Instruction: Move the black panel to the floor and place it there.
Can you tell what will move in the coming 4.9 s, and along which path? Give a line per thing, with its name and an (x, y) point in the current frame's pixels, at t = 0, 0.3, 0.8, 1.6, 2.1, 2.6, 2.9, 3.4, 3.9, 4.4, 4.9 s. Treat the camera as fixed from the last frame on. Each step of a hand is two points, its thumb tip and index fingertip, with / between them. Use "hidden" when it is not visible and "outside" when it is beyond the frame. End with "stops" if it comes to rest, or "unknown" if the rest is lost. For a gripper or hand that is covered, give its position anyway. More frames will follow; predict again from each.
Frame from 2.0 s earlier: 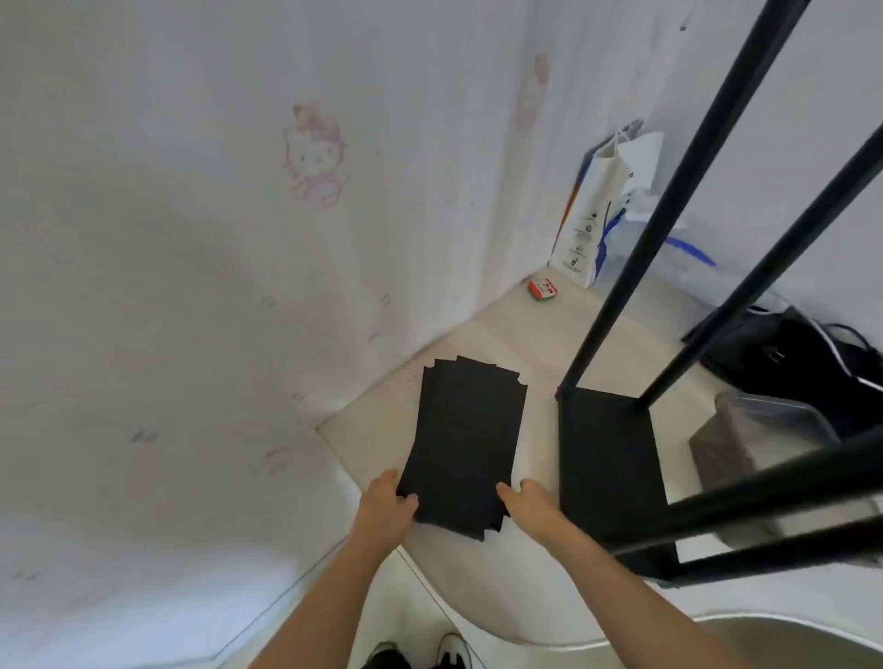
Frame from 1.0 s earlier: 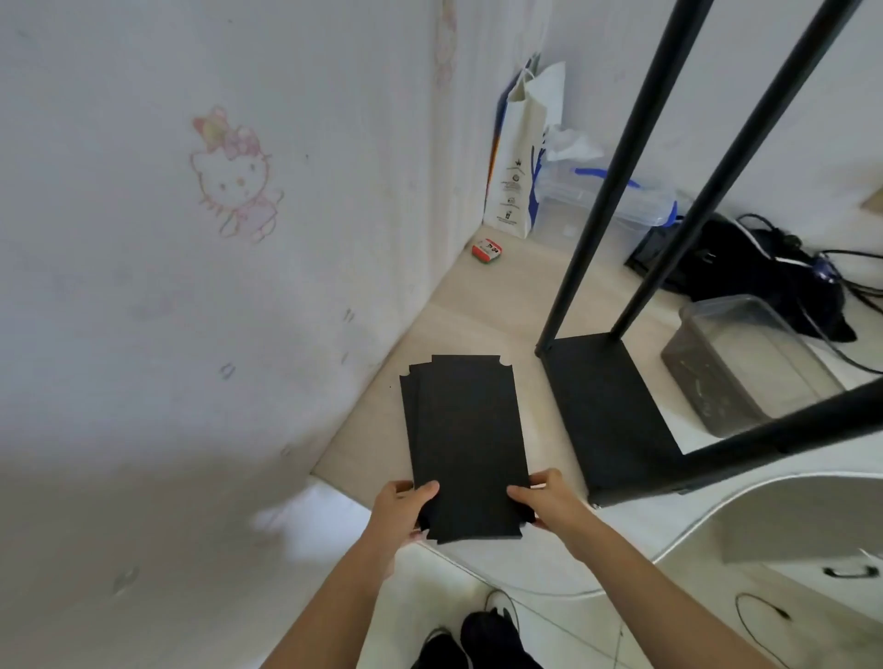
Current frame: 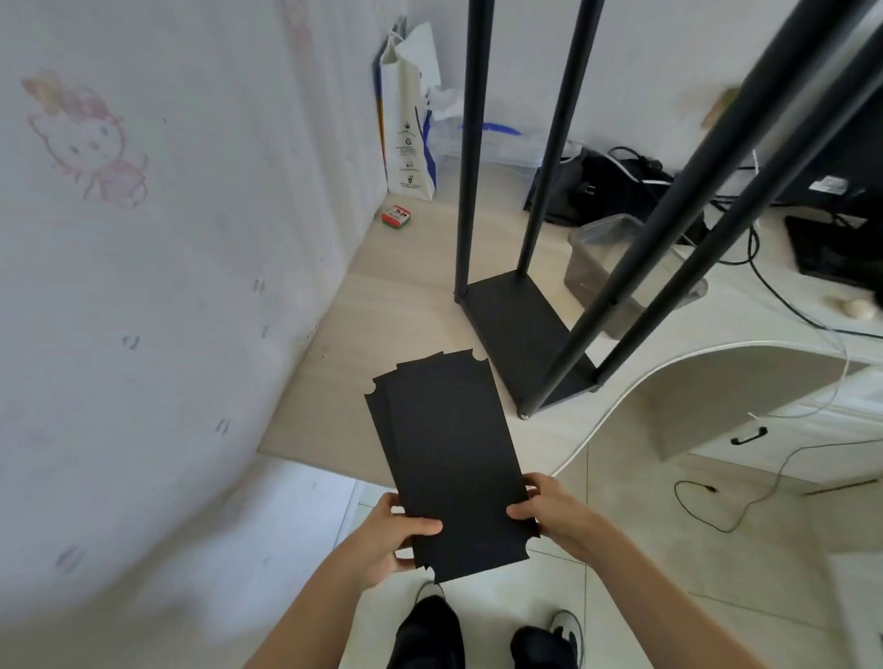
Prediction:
stack of black panels: (453, 462) (493, 507) (660, 581) outside outside outside outside outside outside outside outside
left hand: (442, 533)/(421, 505) (498, 591)/(467, 557) outside/(624, 632) outside/(856, 636) outside outside outside outside outside outside outside
right hand: (512, 515)/(511, 487) (562, 556)/(554, 523) (733, 662)/(715, 621) outside outside outside outside outside outside outside outside

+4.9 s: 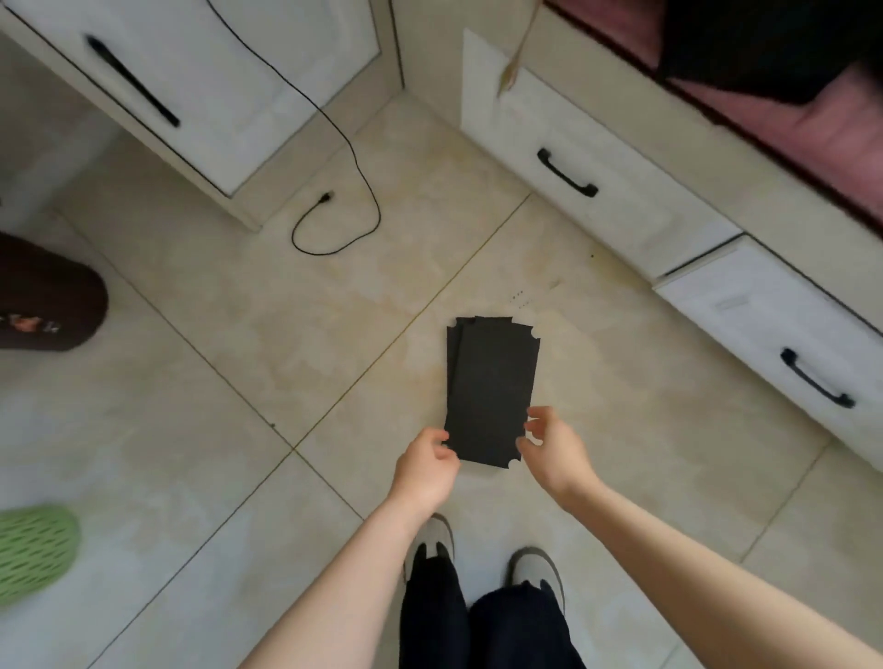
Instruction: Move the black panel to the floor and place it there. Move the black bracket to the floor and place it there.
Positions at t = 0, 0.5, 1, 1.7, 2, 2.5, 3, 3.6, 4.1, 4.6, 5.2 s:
left hand: (450, 453)/(445, 433) outside unknown
right hand: (526, 441)/(531, 413) (403, 655)/(366, 549) unknown

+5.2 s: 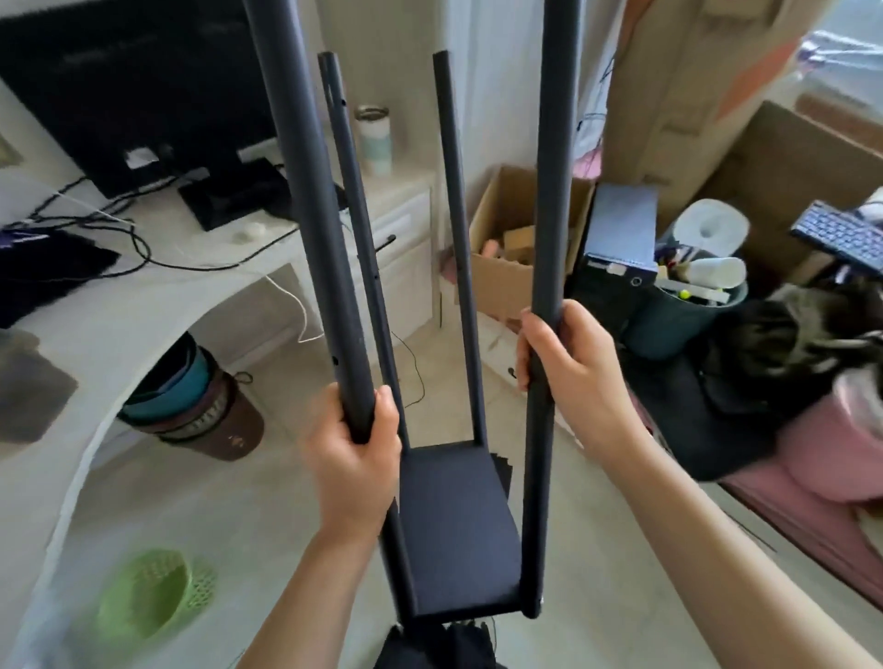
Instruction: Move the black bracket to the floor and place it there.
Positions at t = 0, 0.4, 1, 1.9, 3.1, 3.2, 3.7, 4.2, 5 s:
black four-legged bracket: (448, 421) (544, 432) (679, 558) (693, 548) (646, 540) (644, 544) (636, 548) (633, 550) (628, 542)
left hand: (383, 388)/(375, 413) (506, 412)/(490, 428) (681, 446)/(671, 461) (683, 526)/(695, 520) (630, 561)/(635, 541) (627, 571)/(631, 550) (605, 587)/(615, 582) (605, 593)/(605, 575) (572, 581)/(586, 564)
right hand: (528, 318)/(528, 326) (681, 332)/(680, 352) (815, 539)/(819, 548) (791, 588)/(801, 582) (694, 609)/(700, 597) (691, 611)/(697, 602) (680, 628)/(672, 611) (681, 634)/(687, 621) (680, 612)/(667, 594)

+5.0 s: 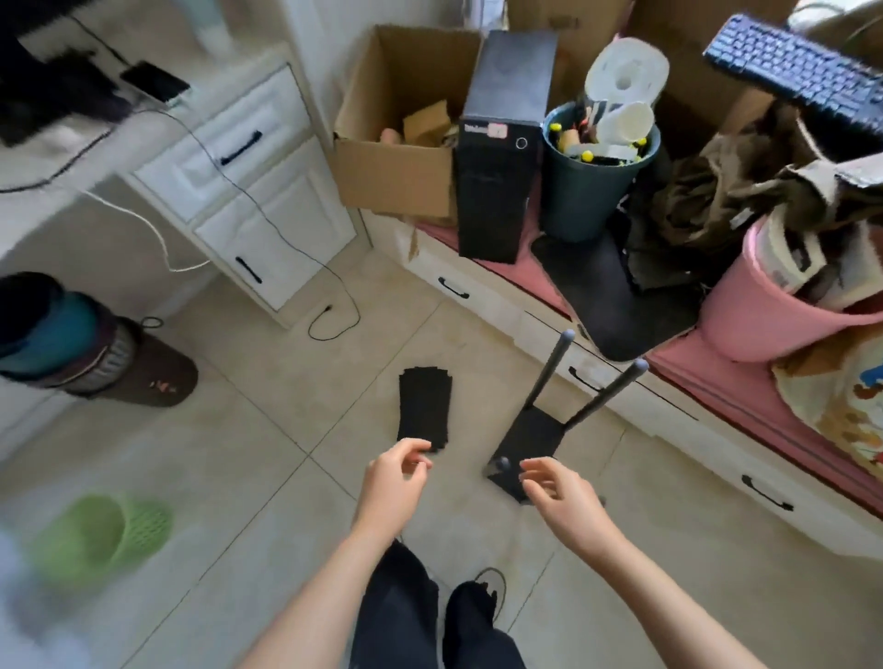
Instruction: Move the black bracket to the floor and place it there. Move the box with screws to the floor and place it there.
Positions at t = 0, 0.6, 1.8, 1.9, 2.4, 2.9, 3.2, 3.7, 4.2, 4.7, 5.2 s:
translucent box with screws: hidden outside outside outside outside outside outside outside outside (129, 395) (374, 482)
left hand: (419, 466)/(432, 447) (164, 489)/(173, 468) outside outside outside outside outside outside outside (15, 355)/outside (285, 412)/(275, 395)
right hand: (526, 479)/(519, 465) (275, 419)/(273, 413) outside outside outside outside outside outside (22, 293)/(30, 292) (180, 394)/(190, 391) (458, 522)/(467, 522)

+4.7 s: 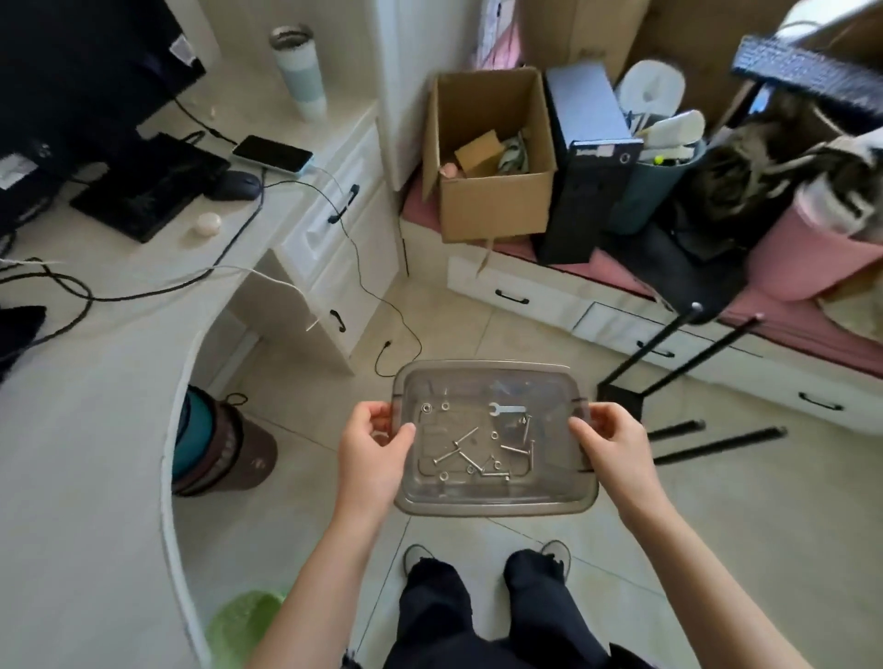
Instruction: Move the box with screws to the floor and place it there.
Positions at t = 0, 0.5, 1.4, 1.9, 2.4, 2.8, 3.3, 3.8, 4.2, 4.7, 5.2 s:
translucent box with screws: (493, 437) (779, 446) outside outside outside (854, 537) (731, 517) (718, 503) (717, 502) (718, 504) (727, 492)
left hand: (410, 425)/(398, 411) (671, 407)/(673, 393) outside outside outside (785, 499)/(783, 492) (687, 500)/(684, 499) (682, 491)/(676, 491) (684, 479)/(667, 475) (690, 477)/(690, 478) (692, 486)/(697, 482)
right hand: (570, 419)/(574, 414) (836, 452)/(839, 450) outside outside outside (876, 564)/(880, 562) (754, 523)/(758, 523) (748, 497)/(749, 497) (753, 510)/(763, 506) (716, 525)/(710, 524) (730, 512)/(735, 505)

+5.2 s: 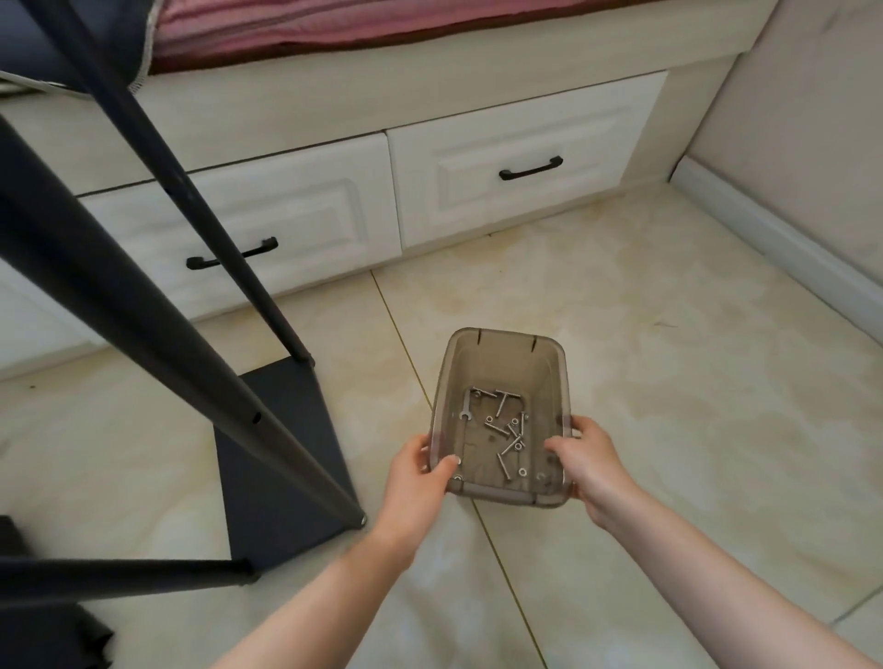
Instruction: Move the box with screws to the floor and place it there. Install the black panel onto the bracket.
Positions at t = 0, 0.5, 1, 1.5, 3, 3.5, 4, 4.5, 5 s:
black four-legged bracket: (200, 393) (200, 393) (200, 393) (200, 393) (17, 466) outside outside outside outside
translucent box with screws: (501, 417) (491, 379) (491, 389) stops
left hand: (451, 457)/(453, 440) (452, 426)/(449, 404) (430, 457)/(423, 439) (289, 557)/(298, 533) outside outside outside unknown
right hand: (551, 444)/(548, 420) (548, 395)/(539, 380) (570, 408)/(575, 393) (494, 415)/(480, 405) outside (64, 430)/(94, 392) (215, 166)/(298, 91) (200, 189)/(235, 163) (97, 425)/(134, 355)

